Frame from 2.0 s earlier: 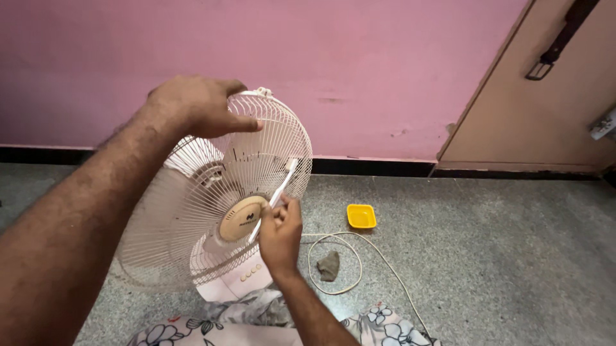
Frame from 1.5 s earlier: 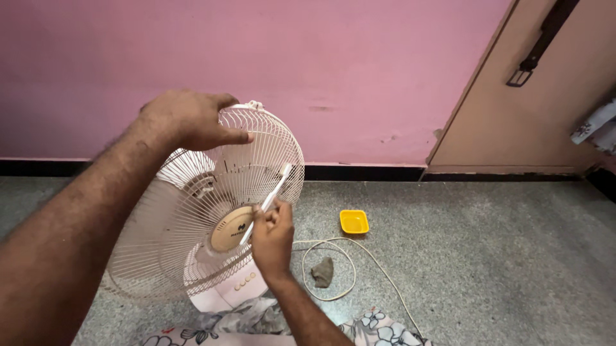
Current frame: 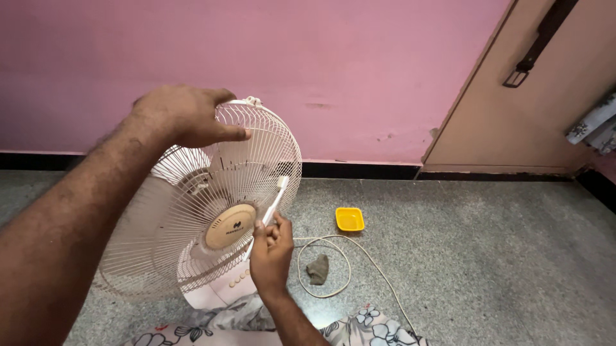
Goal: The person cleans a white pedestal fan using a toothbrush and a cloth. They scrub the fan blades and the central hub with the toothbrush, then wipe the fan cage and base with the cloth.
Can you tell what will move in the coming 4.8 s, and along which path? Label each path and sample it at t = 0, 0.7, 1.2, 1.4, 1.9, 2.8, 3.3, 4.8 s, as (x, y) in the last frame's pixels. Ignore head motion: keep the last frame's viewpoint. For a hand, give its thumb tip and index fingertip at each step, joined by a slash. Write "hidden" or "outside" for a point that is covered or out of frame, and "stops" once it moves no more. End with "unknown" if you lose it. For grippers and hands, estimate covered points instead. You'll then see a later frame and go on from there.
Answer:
white toothbrush: (268, 216) (260, 216) (264, 220) (272, 206) (261, 219) (260, 227) (260, 225) (264, 218)
right hand: (259, 226)/(268, 212) (251, 223)/(258, 214) (256, 225)/(265, 214) (262, 214)/(270, 205) (252, 221)/(262, 213) (250, 232)/(260, 222) (253, 233)/(264, 221) (256, 221)/(269, 208)

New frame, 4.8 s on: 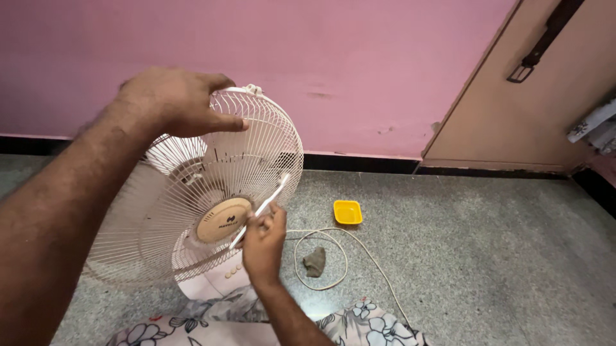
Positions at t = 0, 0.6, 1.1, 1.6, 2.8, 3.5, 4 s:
white toothbrush: (261, 210) (261, 224) (290, 249) (319, 261) (318, 283) stops
grey-white patterned cloth: (226, 307) (226, 307) (226, 307) (226, 307) (241, 319) (215, 345) (228, 345)
left hand: (243, 127)/(223, 80) (243, 127)/(224, 80) (240, 128)/(221, 73) (215, 339)/(194, 310) (246, 313)/(244, 315) (182, 322)/(191, 321) (216, 328)/(194, 307)
right hand: (252, 213)/(266, 200) (249, 238)/(261, 221) (285, 260)/(294, 241) (314, 262)/(321, 254) (264, 297)/(275, 267) (267, 311)/(263, 303) (274, 291)/(274, 300)

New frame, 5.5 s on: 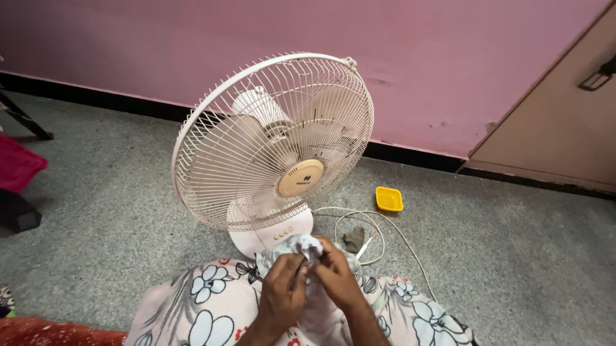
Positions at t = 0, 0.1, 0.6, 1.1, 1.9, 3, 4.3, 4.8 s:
grey-white patterned cloth: (308, 254) (306, 253) (297, 228) (283, 197) (305, 222) (320, 193) (272, 228) (306, 220)
left hand: (302, 268)/(303, 252) (295, 267)/(302, 252) (196, 175)/(134, 169) (215, 201)/(175, 174) stops
right hand: (313, 265)/(307, 240) (306, 267)/(303, 241) (333, 205)/(338, 191) (303, 179)/(306, 162) (286, 226)/(284, 208) (319, 178)/(319, 161) (292, 218)/(291, 201) (290, 210)/(288, 195)

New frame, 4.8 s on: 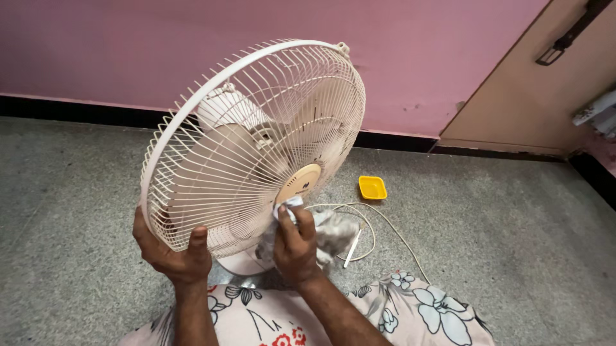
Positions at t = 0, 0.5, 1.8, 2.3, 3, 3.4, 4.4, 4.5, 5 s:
grey-white patterned cloth: (313, 237) (317, 231) (298, 229) (274, 254) (292, 242) (298, 257) (342, 211) (317, 216) (336, 204)
right hand: (284, 222)/(280, 206) (300, 192)/(300, 179) (322, 184)/(320, 169) (287, 220)/(288, 211) (312, 210)/(318, 198) (277, 248)/(277, 237) (326, 176)/(327, 159) (323, 189)/(321, 172) (331, 145)/(329, 129)

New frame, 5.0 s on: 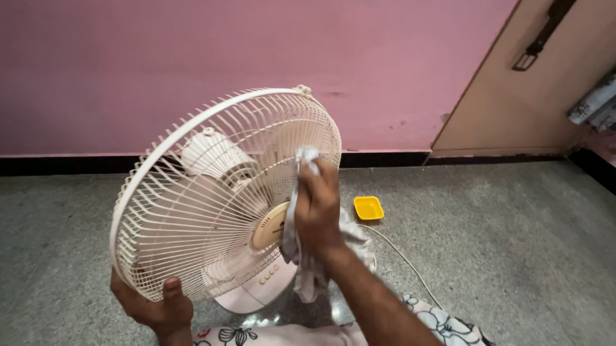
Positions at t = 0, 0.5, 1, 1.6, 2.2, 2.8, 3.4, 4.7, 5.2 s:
white table fan: (237, 192) (237, 191) (237, 194) (241, 188) (253, 208) (253, 208) (253, 208) (271, 186) (251, 186)
grey-white patterned cloth: (313, 240) (304, 230) (282, 270) (273, 262) (313, 290) (329, 302) (333, 303) (313, 299) (230, 288)
left hand: (173, 274)/(123, 256) (174, 276)/(125, 257) (175, 277)/(126, 254) (178, 276)/(123, 254) outside/(297, 321) outside (516, 311)/(516, 271) (204, 285)/(167, 266) (196, 292)/(156, 270)
right hand: (302, 182)/(298, 168) (309, 139)/(299, 117) (290, 226)/(279, 210) (277, 206)/(271, 191) (335, 260)/(328, 249) (349, 262)/(345, 250) (351, 261)/(349, 248) (331, 279)/(326, 275) (280, 253)/(266, 228)

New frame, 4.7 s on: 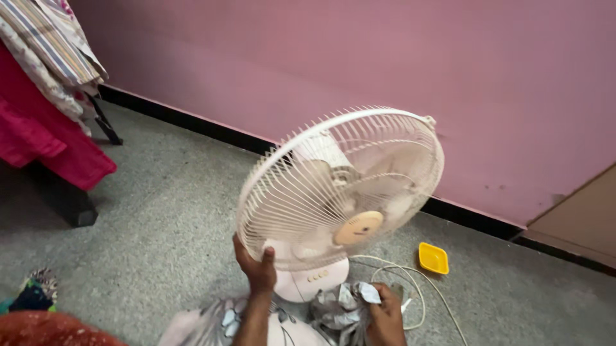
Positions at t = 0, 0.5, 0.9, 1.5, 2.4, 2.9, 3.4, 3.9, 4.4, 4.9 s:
white table fan: (342, 194) (328, 187) (328, 187) (329, 183) (326, 183) (327, 196) (326, 192) (318, 198) (323, 195) (327, 197)
white toothbrush: (405, 306) (405, 306) (405, 306) (405, 306) (405, 306) (405, 306) (405, 306) (405, 306) (407, 313) (399, 289)
grey-white patterned cloth: (345, 308) (312, 253) (284, 251) (285, 258) (313, 264) (322, 300) (329, 304) (338, 321) stops
left hand: (271, 250)/(245, 225) (268, 250)/(240, 223) (275, 246)/(244, 225) (271, 250)/(242, 225) (275, 247)/(247, 219) (269, 255)/(241, 228) (259, 249)/(240, 229) (257, 266)/(234, 244) (262, 268)/(233, 240) (265, 270)/(232, 241)
right hand: (366, 297)/(362, 292) (348, 244)/(346, 219) (278, 207)/(266, 189) (274, 191)/(263, 170) (342, 216)/(340, 203) (349, 306)/(346, 297) (348, 320)/(352, 313) (406, 320)/(407, 322) (396, 324)/(403, 326) (390, 311)/(395, 296)

